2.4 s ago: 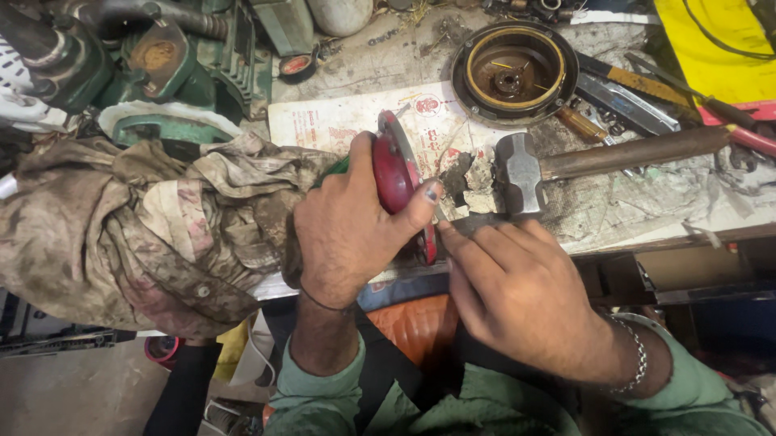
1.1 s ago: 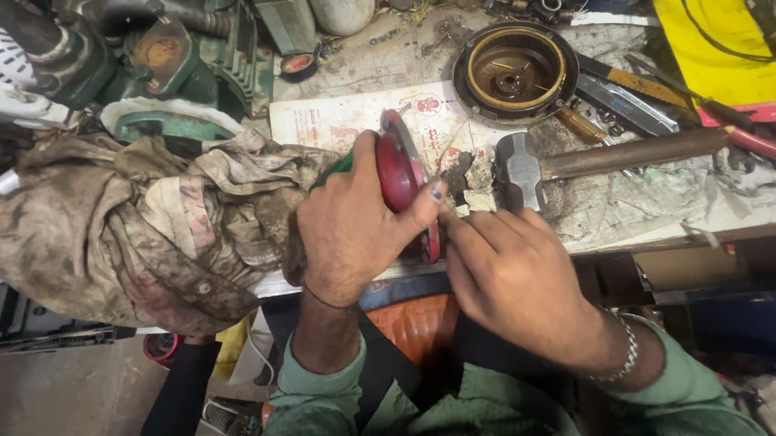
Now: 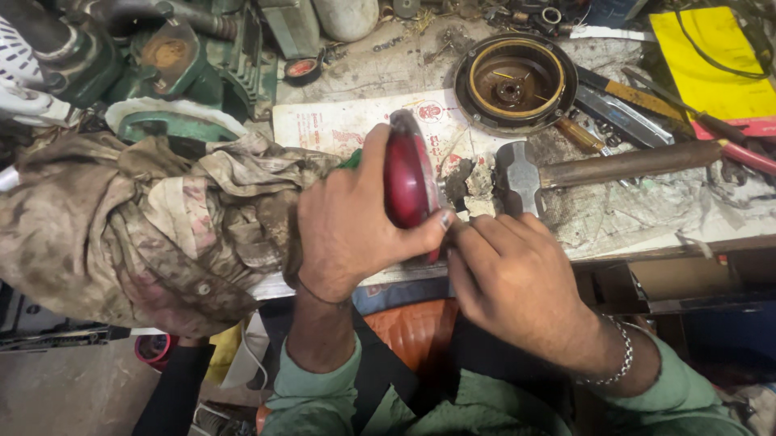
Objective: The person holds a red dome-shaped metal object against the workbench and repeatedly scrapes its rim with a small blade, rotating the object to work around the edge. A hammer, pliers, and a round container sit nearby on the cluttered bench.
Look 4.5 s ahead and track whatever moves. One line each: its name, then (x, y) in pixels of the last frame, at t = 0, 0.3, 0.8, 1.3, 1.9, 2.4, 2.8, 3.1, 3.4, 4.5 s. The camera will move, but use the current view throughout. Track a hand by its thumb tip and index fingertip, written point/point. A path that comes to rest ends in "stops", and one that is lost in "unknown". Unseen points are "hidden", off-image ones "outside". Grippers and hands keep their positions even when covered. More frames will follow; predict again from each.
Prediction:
left hand: (446, 214)/(380, 126) (438, 203)/(370, 134) (437, 198)/(370, 134) (437, 195)/(370, 132) (444, 192)/(371, 131) (448, 226)/(371, 122) (442, 218)/(375, 133) (437, 204)/(372, 138) (437, 199)/(369, 134) (441, 190)/(373, 137)
right hand: (457, 258)/(459, 242) (458, 272)/(449, 231) (455, 261)/(447, 223) (460, 264)/(450, 227) (456, 266)/(448, 232) (451, 259)/(454, 246) (456, 272)/(449, 234) (455, 276)/(445, 233) (456, 274)/(447, 231) (454, 266)/(443, 228)

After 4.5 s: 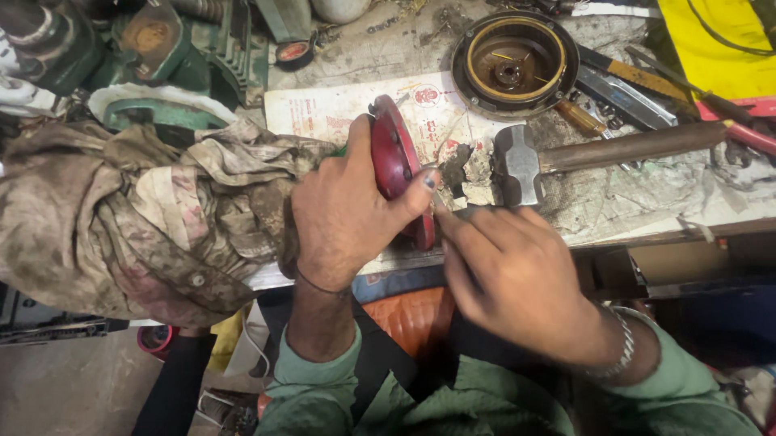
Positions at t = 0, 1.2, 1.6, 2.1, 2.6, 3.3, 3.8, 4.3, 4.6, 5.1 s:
small metal blade: (435, 197) (451, 207) (447, 194) (442, 193) (442, 200) (440, 189) (442, 185) stops
left hand: (439, 176)/(369, 123) (458, 218)/(372, 110) (445, 185)/(369, 106) (436, 176)/(367, 129) (437, 169)/(374, 133) (439, 170)/(373, 139) (442, 167)/(372, 139) (440, 165)/(373, 139) (444, 166)/(374, 139) (446, 162)/(370, 128)
right hand: (453, 253)/(441, 215) (457, 242)/(463, 232) (455, 237)/(453, 215) (463, 248)/(448, 209) (463, 253)/(450, 215) (456, 242)/(446, 207) (458, 242)/(448, 210) (456, 239)/(449, 210) (457, 240)/(447, 209) (457, 234)/(447, 203)

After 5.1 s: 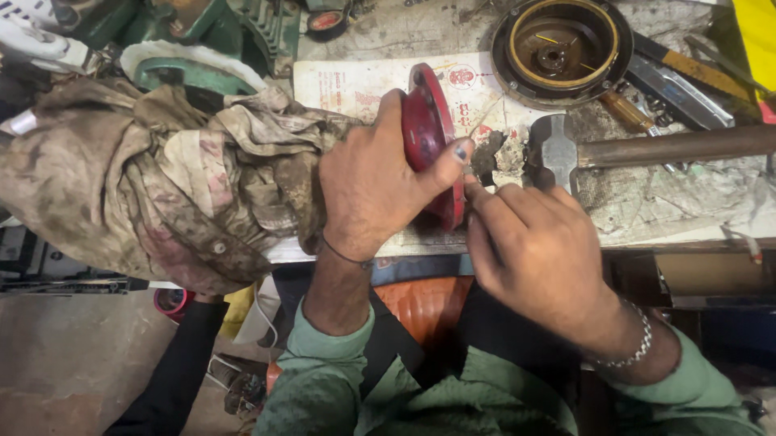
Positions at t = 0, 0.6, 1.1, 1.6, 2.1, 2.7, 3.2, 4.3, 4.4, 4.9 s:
small metal blade: (468, 171) (474, 179) (473, 180) (468, 176) (468, 176) (471, 174) (479, 186) stops
left hand: (473, 149)/(397, 107) (476, 183)/(402, 79) (471, 169)/(403, 101) (470, 157)/(403, 103) (467, 155)/(406, 104) (472, 154)/(405, 102) (484, 160)/(412, 100) (479, 172)/(400, 82) (476, 170)/(402, 83) (479, 167)/(400, 90)
right hand: (477, 224)/(470, 192) (472, 221)/(481, 205) (480, 225)/(474, 193) (474, 221)/(469, 191) (476, 226)/(470, 190) (474, 222)/(471, 192) (479, 221)/(476, 192) (484, 226)/(479, 192) (485, 225)/(480, 193) (477, 228)/(475, 201)

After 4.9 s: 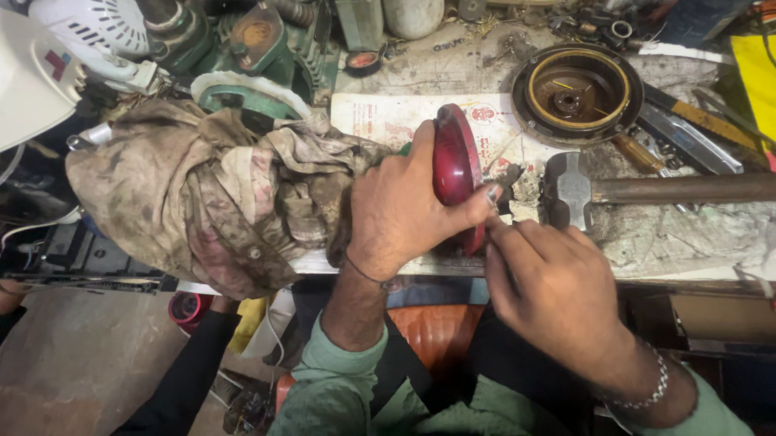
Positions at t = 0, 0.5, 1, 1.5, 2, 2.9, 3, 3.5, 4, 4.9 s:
left hand: (496, 198)/(425, 124) (496, 197)/(427, 130) (492, 194)/(424, 125) (497, 199)/(426, 124) (494, 198)/(426, 128) (500, 205)/(430, 127) (500, 211)/(432, 136) (501, 200)/(428, 135) (504, 205)/(431, 129) (511, 226)/(432, 121)
right hand: (493, 256)/(491, 230) (496, 255)/(492, 229) (494, 254)/(490, 221) (494, 257)/(491, 225) (494, 252)/(493, 226) (501, 250)/(504, 233) (502, 252)/(503, 231) (503, 249)/(499, 220) (497, 252)/(498, 233) (494, 248)/(505, 239)

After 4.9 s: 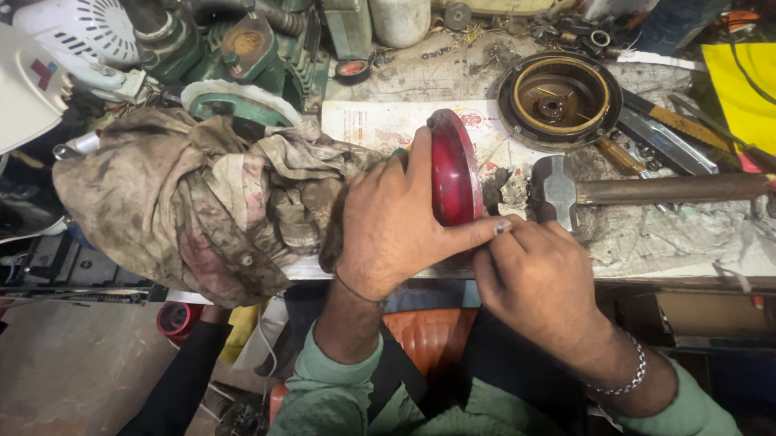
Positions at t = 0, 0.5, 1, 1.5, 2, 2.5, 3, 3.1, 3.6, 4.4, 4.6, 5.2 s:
left hand: (500, 229)/(420, 128) (490, 223)/(432, 134) (479, 199)/(416, 151) (481, 197)/(414, 146) (479, 193)/(416, 147) (480, 195)/(414, 149) (483, 194)/(415, 148) (482, 196)/(411, 149) (482, 192)/(413, 153) (484, 192)/(414, 147) (496, 221)/(425, 122) (475, 197)/(414, 144)
right hand: (484, 251)/(495, 242) (485, 262)/(491, 249) (485, 259)/(478, 223) (482, 257)/(479, 230) (483, 259)/(476, 226) (483, 259)/(482, 241) (481, 259)/(477, 235) (480, 258)/(476, 232) (482, 260)/(478, 234) (483, 254)/(484, 233) (482, 250)/(490, 239) (486, 258)/(481, 231)

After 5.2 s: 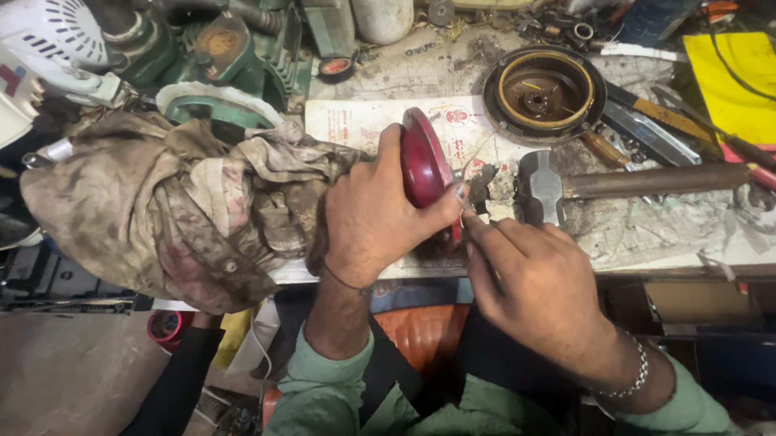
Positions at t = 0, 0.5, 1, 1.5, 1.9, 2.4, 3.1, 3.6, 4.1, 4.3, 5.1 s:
red dome-shaped metal cover: (428, 173) (428, 173) (425, 174) (425, 172) (427, 175) (421, 174) (413, 177) (422, 170) stops
small metal blade: (466, 206) (466, 211) (461, 203) (454, 190) (460, 201) (454, 196) (441, 182) (453, 188) (456, 198) (461, 209) (460, 209)
left hand: (464, 193)/(401, 142) (462, 192)/(398, 136) (462, 191)/(396, 132) (463, 214)/(395, 115) (462, 204)/(399, 127) (454, 205)/(392, 119) (464, 228)/(386, 116) (459, 192)/(396, 119) (461, 179)/(397, 113) (458, 182)/(399, 123) (461, 175)/(401, 129)
right hand: (476, 254)/(471, 227) (473, 257)/(466, 223) (472, 254)/(464, 218) (472, 253)/(462, 216) (471, 252)/(468, 228) (468, 256)/(458, 217) (466, 254)/(459, 225) (472, 258)/(465, 225) (467, 255)/(458, 219) (475, 264)/(463, 229) (473, 258)/(465, 225)

